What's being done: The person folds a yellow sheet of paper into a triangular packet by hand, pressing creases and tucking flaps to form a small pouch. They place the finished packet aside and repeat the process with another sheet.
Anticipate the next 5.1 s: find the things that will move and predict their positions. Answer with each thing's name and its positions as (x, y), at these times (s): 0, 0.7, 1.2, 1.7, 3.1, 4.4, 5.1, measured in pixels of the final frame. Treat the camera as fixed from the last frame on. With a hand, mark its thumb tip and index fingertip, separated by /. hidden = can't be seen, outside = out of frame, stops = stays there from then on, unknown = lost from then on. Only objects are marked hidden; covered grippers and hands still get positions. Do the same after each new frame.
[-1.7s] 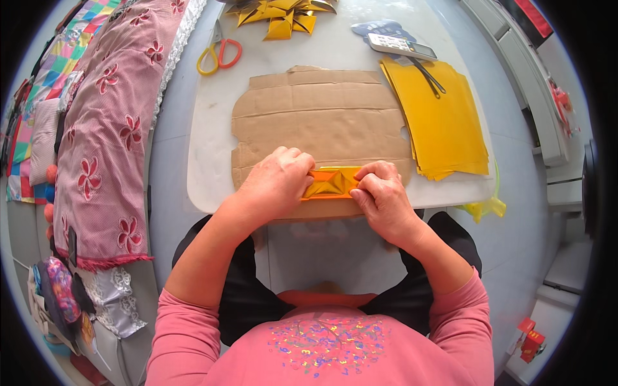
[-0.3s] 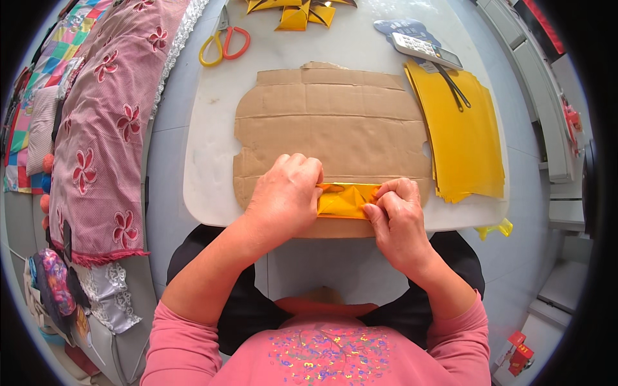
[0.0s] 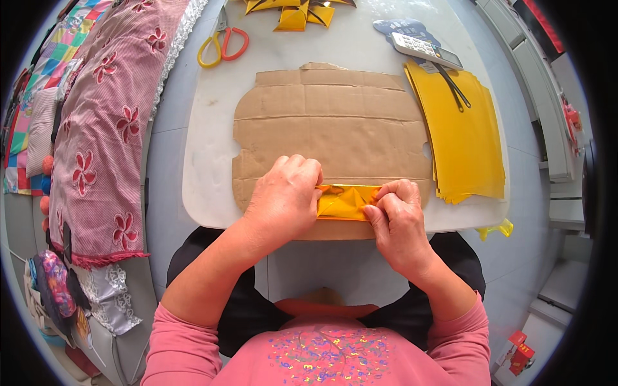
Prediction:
folded gold foil paper: (340, 203) (344, 202) (346, 201) (353, 201) (360, 227) (387, 169) (374, 186)
left hand: (314, 189)/(312, 184) (318, 197)/(334, 184) (329, 212)/(338, 183) (340, 246)/(348, 180) (343, 228)/(359, 204) (390, 187)/(393, 179) (353, 136)/(355, 145)
right hand: (371, 209)/(380, 214) (371, 208)/(378, 213) (370, 208)/(377, 211) (367, 213)/(379, 204) (413, 186)/(420, 165) (401, 178)/(392, 186) (384, 199)/(382, 206)

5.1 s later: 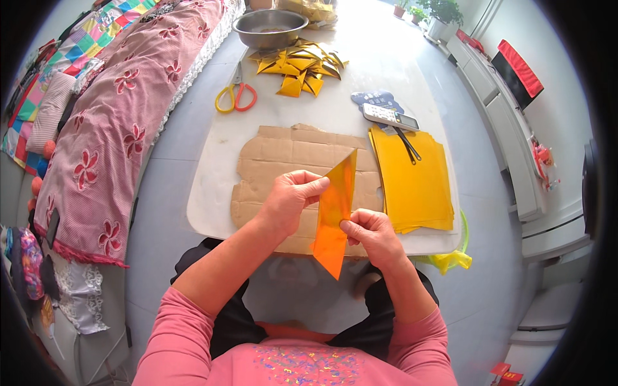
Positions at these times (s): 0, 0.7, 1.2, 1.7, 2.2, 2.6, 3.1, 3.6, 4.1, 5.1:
folded gold foil paper: (335, 212) (346, 205) (361, 198) (350, 203) (340, 188) (357, 190) (357, 195) (356, 186) (363, 170) (365, 176)
left hand: (322, 177)/(323, 183) (347, 215)/(347, 214) (341, 221)/(334, 221) (342, 216)/(337, 218) (334, 199)/(333, 205) (325, 193)/(338, 173) (334, 224)/(345, 217) (337, 214)/(343, 207) (344, 203)/(346, 199) (345, 207)/(339, 205)
right hand: (343, 222)/(342, 229) (356, 209)/(353, 217) (371, 196)/(369, 205) (362, 201)/(360, 209) (356, 220)/(346, 195) (366, 217)/(356, 194) (364, 221)/(356, 198) (365, 224)/(361, 209) (371, 210)/(374, 204) (374, 198)/(374, 202)

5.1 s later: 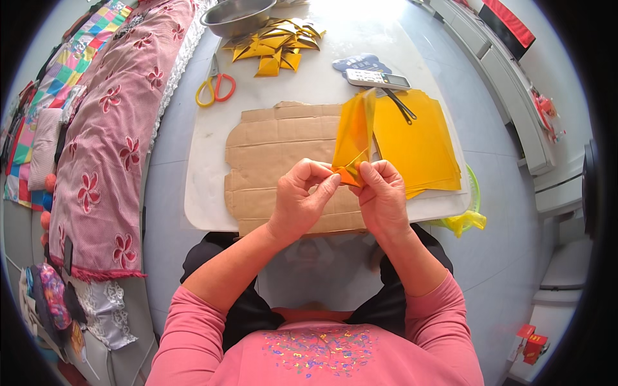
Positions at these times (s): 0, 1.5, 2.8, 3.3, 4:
folded gold foil paper: (353, 143) (364, 147) (319, 146) (321, 147) (339, 174)
left hand: (337, 179)/(331, 178) (330, 180)/(308, 143) (319, 162)/(323, 167) (320, 165)/(323, 170) (332, 188)/(332, 187)
right hand: (367, 165)/(369, 169) (353, 176)/(358, 152) (341, 182)/(349, 159) (340, 183)/(350, 167) (348, 181)/(337, 175)

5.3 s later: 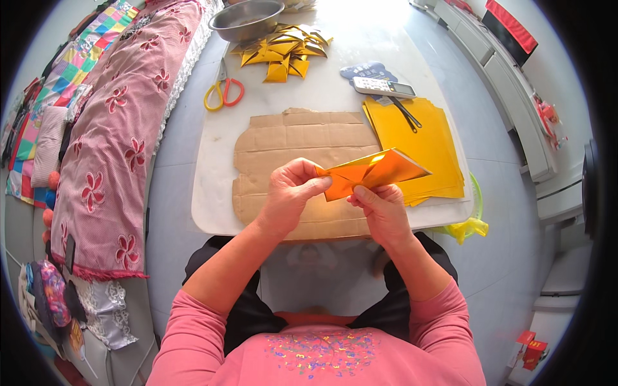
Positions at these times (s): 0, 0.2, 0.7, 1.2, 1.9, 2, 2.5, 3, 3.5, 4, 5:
folded gold foil paper: (367, 174) (370, 178) (366, 176) (365, 176) (367, 175) (370, 172) (337, 214) (333, 198) stops
left hand: (325, 179)/(324, 176) (322, 183)/(320, 179) (334, 190)/(338, 182) (339, 191)/(338, 186) (315, 171)/(314, 174) (305, 163)/(305, 166) (337, 194)/(343, 191) (335, 190)/(341, 181) (338, 191)/(344, 182) (336, 185)/(340, 183) (339, 191)/(342, 184)
right hand: (357, 189)/(355, 180) (358, 194)/(357, 181) (354, 196)/(352, 185) (353, 194)/(350, 185) (356, 190)/(353, 184) (356, 191)/(356, 184) (352, 199)/(350, 193) (355, 188)/(348, 193) (350, 192)/(348, 197) (354, 189)/(345, 201) (350, 195)/(350, 199)

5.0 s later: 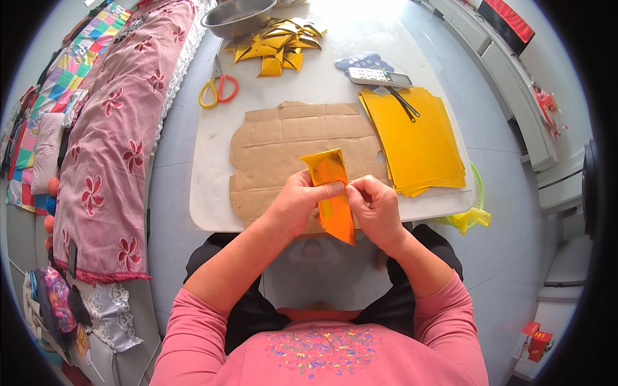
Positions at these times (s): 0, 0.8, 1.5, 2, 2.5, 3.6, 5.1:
folded gold foil paper: (332, 194) (333, 196) (346, 180) (352, 175) (329, 195) (326, 190) (355, 178)
left hand: (337, 183)/(340, 176) (338, 181)/(343, 178) (339, 193)/(340, 190) (338, 199)/(338, 190) (336, 183)/(339, 178) (334, 174)/(336, 171) (337, 199)/(350, 186)
right hand: (348, 187)/(349, 191) (349, 185)/(347, 192) (361, 168)/(358, 178) (366, 163)/(363, 174) (343, 186)/(340, 194) (343, 181)/(338, 186) (371, 167)/(368, 173)

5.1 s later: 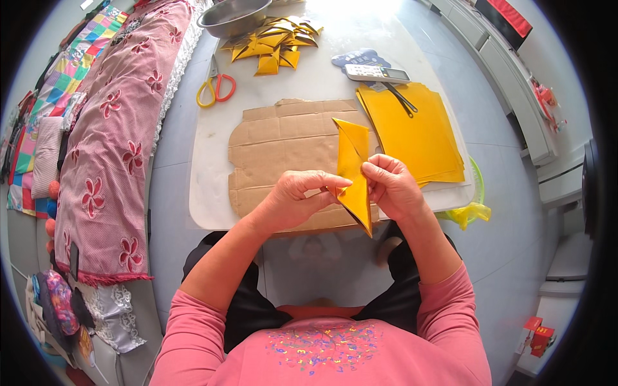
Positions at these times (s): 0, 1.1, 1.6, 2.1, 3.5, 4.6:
folded gold foil paper: (353, 174) (350, 143) (356, 145) (356, 145) (338, 156) (328, 153)
left hand: (335, 196)/(348, 182) (335, 181)/(341, 173) (346, 187)/(349, 180) (342, 182)/(340, 176) (337, 179)/(332, 154) (335, 174)/(340, 167)
right hand: (369, 162)/(366, 169) (365, 186)/(360, 177) (377, 164)/(371, 172) (372, 164)/(371, 169) (352, 177)/(361, 156) (349, 175)/(347, 182)

